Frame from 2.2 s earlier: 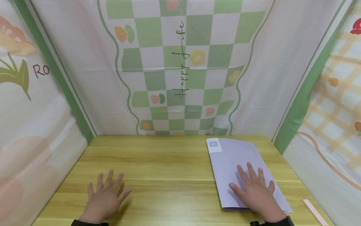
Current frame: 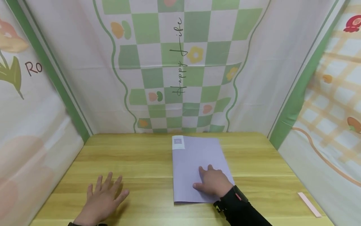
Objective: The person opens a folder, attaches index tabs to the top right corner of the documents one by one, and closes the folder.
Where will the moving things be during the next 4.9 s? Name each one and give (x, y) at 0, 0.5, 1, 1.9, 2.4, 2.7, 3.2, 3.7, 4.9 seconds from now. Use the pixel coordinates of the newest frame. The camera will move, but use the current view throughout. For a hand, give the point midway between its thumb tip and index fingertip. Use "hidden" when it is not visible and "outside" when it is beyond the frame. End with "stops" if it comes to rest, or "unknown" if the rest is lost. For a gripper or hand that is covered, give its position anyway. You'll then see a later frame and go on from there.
purple folder: (200, 167) (184, 168) stops
pink index tab pad: (309, 205) (309, 205) (309, 205) (309, 205) hidden hidden hidden (281, 187) (238, 183)
left hand: (130, 186) (133, 185) (135, 185) (131, 189) (130, 189) (132, 189) (132, 190) (132, 193) (136, 195)
right hand: (204, 179) (186, 179) (182, 179) (223, 165) (289, 191) (311, 199) (310, 199) (289, 190) (247, 186)

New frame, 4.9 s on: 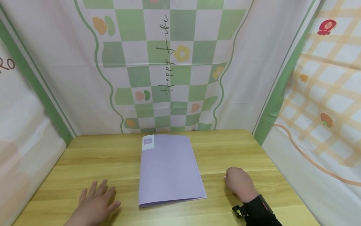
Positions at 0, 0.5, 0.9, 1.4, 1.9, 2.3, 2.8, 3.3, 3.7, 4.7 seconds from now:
purple folder: (169, 168) (169, 168) (169, 168) (169, 168) (169, 168) (169, 164) (168, 163) (161, 162) (155, 163) (142, 164)
pink index tab pad: (226, 179) (233, 176) stops
left hand: (123, 196) (140, 185) (159, 189) (161, 193) (162, 197) (161, 195) (161, 191) (154, 179) (149, 175) (111, 175)
right hand: (234, 182) (238, 164) (231, 154) (219, 149) (205, 164) (203, 164) (195, 178) (192, 184) stops

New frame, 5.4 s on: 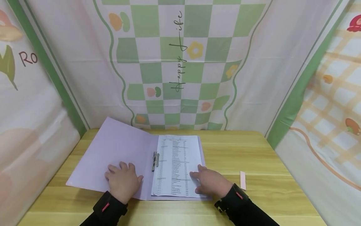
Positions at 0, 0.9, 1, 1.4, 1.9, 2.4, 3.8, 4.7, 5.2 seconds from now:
left hand: (141, 173) (146, 170) (146, 171) (161, 165) (165, 167) (165, 168) (168, 173) stops
right hand: (199, 185) (199, 185) (199, 185) (199, 185) (199, 185) (199, 184) (205, 198) (250, 179) (251, 184)

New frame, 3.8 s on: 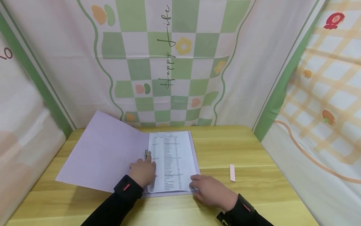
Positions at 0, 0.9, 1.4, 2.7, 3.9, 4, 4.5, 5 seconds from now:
pink index tab pad: (232, 173) (233, 171) (230, 170) (188, 166) (174, 157) stops
left hand: (160, 170) (161, 172) (161, 171) (185, 168) (179, 157) (178, 157) (178, 161) (179, 161)
right hand: (198, 192) (240, 171) (241, 176) (200, 171) (181, 162) stops

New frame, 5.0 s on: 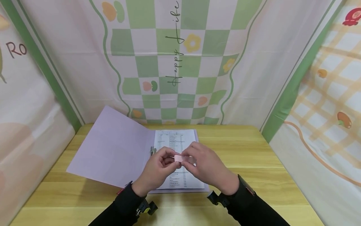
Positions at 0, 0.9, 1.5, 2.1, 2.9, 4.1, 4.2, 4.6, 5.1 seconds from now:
pink index tab pad: (179, 159) (180, 160) (180, 160) (181, 159) (178, 158) (231, 180) (232, 183) (238, 193) (242, 195)
single pink index tab: hidden hidden hidden hidden (190, 158) (223, 128) (224, 127) (222, 126) (216, 126)
left hand: (185, 161) (188, 161) (187, 162) (187, 162) (181, 158) (229, 182) (232, 185) (240, 193) (239, 198)
right hand: (188, 162) (191, 161) (192, 163) (193, 163) (201, 162) (235, 130) (235, 130) (233, 129) (227, 128)

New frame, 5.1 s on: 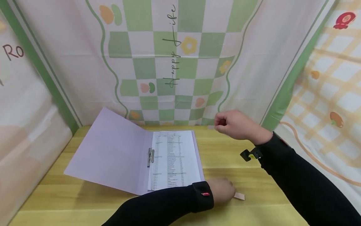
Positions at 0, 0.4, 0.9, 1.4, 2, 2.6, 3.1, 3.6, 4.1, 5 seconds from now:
pink index tab pad: (239, 196) (235, 193) (229, 190) stops
single pink index tab: (213, 127) (209, 126) (200, 120) (198, 121) (191, 123) (190, 124) (190, 127) (189, 131) (189, 132) hidden
left hand: (236, 198) (232, 204) (230, 197) (193, 138) (189, 123) (192, 125) (192, 129) (192, 131) stops
right hand: (223, 129) (219, 127) (210, 120) (206, 121) (199, 124) (197, 124) (197, 128) (197, 132) stops

